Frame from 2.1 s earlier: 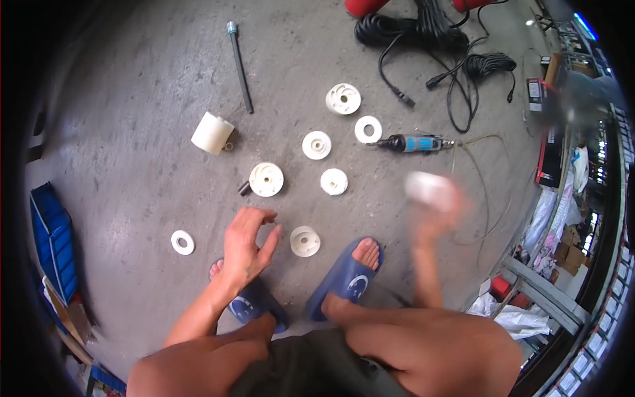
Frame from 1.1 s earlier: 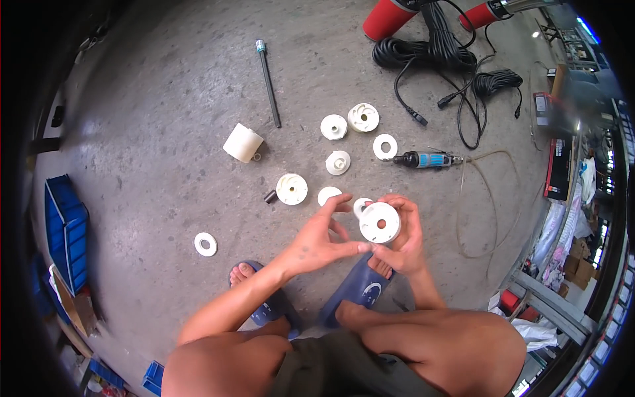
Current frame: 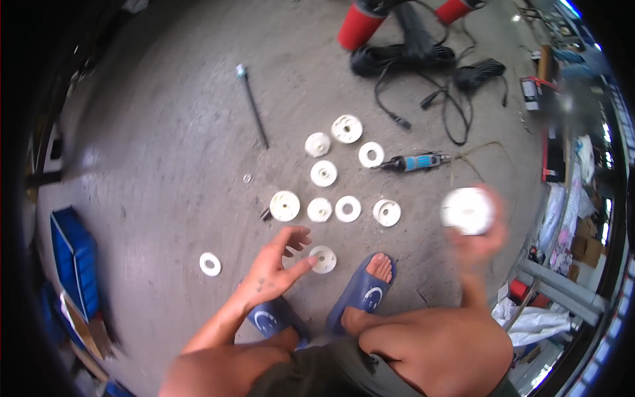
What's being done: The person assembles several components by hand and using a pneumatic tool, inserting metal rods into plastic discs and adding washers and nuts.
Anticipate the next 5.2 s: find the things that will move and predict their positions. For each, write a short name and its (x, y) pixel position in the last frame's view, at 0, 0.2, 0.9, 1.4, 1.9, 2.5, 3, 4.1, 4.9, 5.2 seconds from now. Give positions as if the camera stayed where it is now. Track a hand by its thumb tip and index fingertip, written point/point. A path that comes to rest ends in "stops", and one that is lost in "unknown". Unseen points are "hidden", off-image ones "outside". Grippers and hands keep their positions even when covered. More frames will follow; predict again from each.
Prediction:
stacked white plastic cylinder: (467, 210) (448, 207) (544, 246) (426, 207) (418, 232) stops
white plastic diffuser housing: hidden hidden hidden (469, 296) (469, 296) (462, 251) (502, 205) (416, 207) stops
white plastic diffuser housing: (285, 205) (285, 205) (285, 205) (285, 205) (285, 205) (285, 205) (285, 205) (330, 233) (446, 229) (510, 224)
left hand: (319, 263)/(309, 229) (314, 273)/(310, 257) (268, 227)/(269, 222) (267, 228)/(268, 224) (310, 227)/(312, 220) (267, 214)/(266, 207) (274, 224)/(266, 200) (329, 265)/(310, 225) (282, 221)/(280, 214) (258, 218)/(259, 214)
right hand: (446, 222)/(481, 189) (434, 204)/(463, 192) (522, 237)/(543, 227) (405, 210)/(427, 199) (453, 274)/(461, 282) (449, 264)/(466, 242) (479, 214)/(520, 198) (338, 224)/(335, 210) (439, 220)/(449, 212) (512, 229)/(519, 223)

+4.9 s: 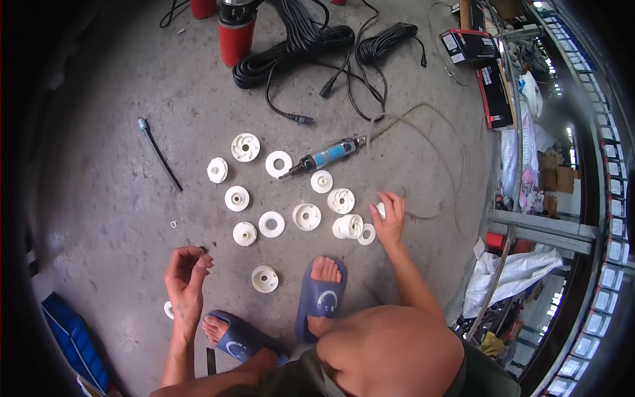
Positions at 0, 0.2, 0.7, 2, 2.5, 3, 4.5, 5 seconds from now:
metal shaft with coupling end: (160, 156) (160, 156) (160, 156) (160, 156) (160, 156) (160, 156) (220, 259) (232, 280)
white plastic diffuser housing: (382, 210) (443, 190) (379, 200) (224, 272) (198, 273) (198, 273) (160, 284) (176, 297)
white plastic impeller disc: (321, 182) (321, 182) (321, 182) (289, 206) (238, 233) (262, 212) (254, 188) (254, 188)
left hand: (203, 259)/(201, 253) (186, 262)/(187, 258) (176, 261)/(179, 257) (232, 279)/(224, 258) (230, 257)/(215, 240) (165, 179)/(155, 180) (156, 269)/(166, 264) (199, 292)/(186, 294)
right hand: (374, 203)/(381, 192) (449, 193)/(456, 184) (363, 198)/(383, 180) (302, 209)/(298, 194) (267, 240)/(256, 210) (277, 222)/(268, 189) (214, 270)/(224, 261) (227, 285)/(237, 279)

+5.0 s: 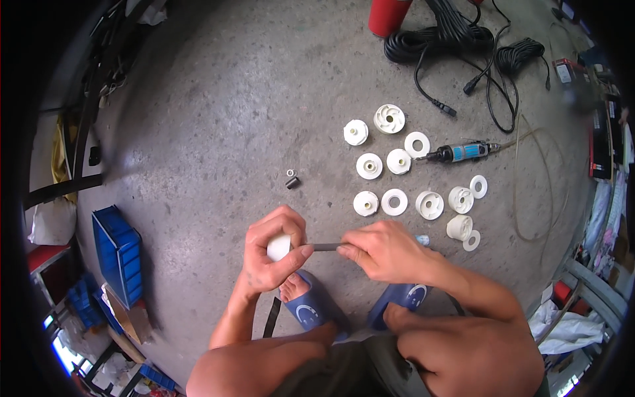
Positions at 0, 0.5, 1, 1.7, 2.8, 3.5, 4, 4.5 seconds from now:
metal shaft with coupling end: (339, 246) (332, 244) (321, 228) (340, 244) (490, 224) (491, 218) (450, 226) (486, 195)
stacked white plastic cylinder: (459, 227) (459, 227) (459, 227) (459, 227) (459, 227) (475, 221) (428, 227) (424, 225)
white plastic diffuser housing: (281, 247) (289, 239) (280, 222) (294, 244) (291, 231) stops
white vaned plastic diffuser: (389, 118) (389, 118) (389, 118) (389, 118) (389, 118) (389, 118) (389, 118) (302, 139)
left hand: (311, 249)/(295, 247) (312, 239)/(300, 239) (295, 207)/(296, 209) (314, 238)/(319, 229) (293, 231)/(295, 217) (287, 226)/(287, 216) (362, 149)/(368, 121) (297, 120)/(316, 117)
right hand: (341, 251)/(352, 247) (334, 249)/(346, 249) (324, 232)/(341, 236) (339, 248)/(356, 249) (470, 230)/(488, 223) (475, 232)/(479, 224) (430, 237)/(454, 211) (482, 194)/(486, 200)

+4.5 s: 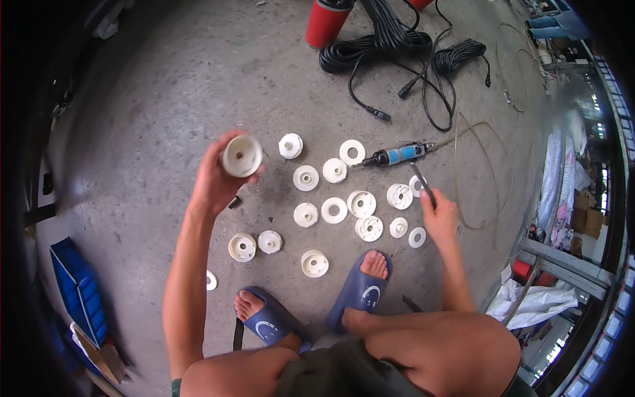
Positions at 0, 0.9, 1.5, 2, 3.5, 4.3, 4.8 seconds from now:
metal shaft with coupling end: (429, 194) (434, 216) (433, 209) (433, 209) hidden hidden hidden
white vaned plastic diffuser: (241, 156) (274, 193) (274, 193) (274, 193) hidden hidden hidden
blue plastic crate: hidden hidden hidden hidden (62, 316) (74, 341) hidden
left hand: (236, 137)/(254, 133) (247, 213)/(237, 190) (222, 251)/(197, 228) (182, 210)/(163, 202) (112, 359)/(117, 359) (86, 353)/(93, 346) unknown
right hand: (425, 192)/(429, 198) (432, 213)/(440, 210) (378, 188)/(383, 180) (359, 164)/(363, 162) outside/(279, 385) unknown

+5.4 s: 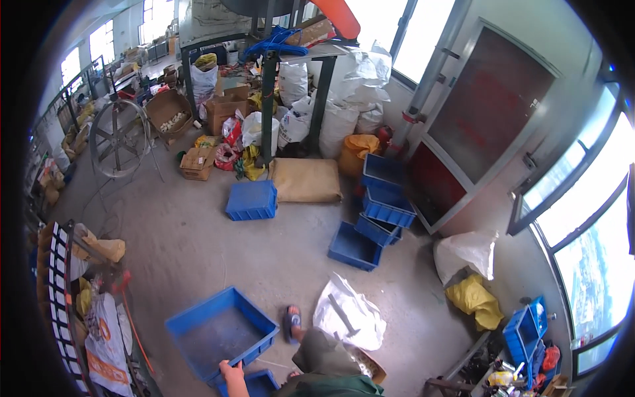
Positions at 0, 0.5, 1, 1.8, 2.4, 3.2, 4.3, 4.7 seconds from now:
blue plastic crate: (222, 332) (220, 224) (286, 166) (307, 157) stops
white woven sack with red print: (365, 87) (365, 87) (365, 87) (360, 74) (366, 61) (386, 71) (381, 140) (386, 139)
left hand: (223, 359)/(227, 356) (217, 244)/(219, 248) (280, 172)/(281, 177) (352, 76)/(347, 74) (353, 53)/(351, 59) (413, 46)/(412, 47) (365, 121)/(363, 124) (344, 96)/(343, 97)
right hand: (396, 385)/(394, 387) (367, 213)/(368, 217) (367, 153)/(370, 155) (354, 79)/(353, 76) (374, 67)/(376, 61) (392, 68)/(395, 65) (389, 134)/(392, 139) (391, 135)/(397, 140)

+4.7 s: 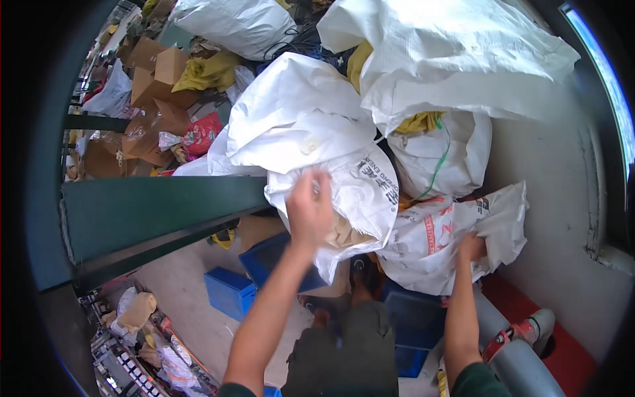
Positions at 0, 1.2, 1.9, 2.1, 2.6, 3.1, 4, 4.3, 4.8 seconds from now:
white woven sack with red print: (451, 238) (468, 208) stops
white woven sack of impellers: (298, 114) (261, 107) (281, 116) (279, 121) (275, 125) (275, 125) (275, 125) (275, 125) hidden
handful of white plastic impellers: hidden hidden hidden hidden (283, 113) (283, 106) (302, 196) (247, 273) (271, 270)
left hand: (319, 184)/(317, 181) (292, 117)/(287, 116) (270, 100)/(268, 105) (269, 95)/(272, 102) (271, 96)/(275, 107) (267, 83)/(270, 86) (280, 174)/(287, 164) (231, 253)/(237, 243) (256, 258)/(263, 256)
right hand: (468, 228)/(475, 241) (290, 80)/(301, 66) (289, 106)/(294, 105) (289, 105)/(297, 103) (271, 104)/(290, 107) (273, 79)/(269, 88) (305, 180)/(305, 169) (245, 260)/(248, 247) (274, 250)/(276, 253)

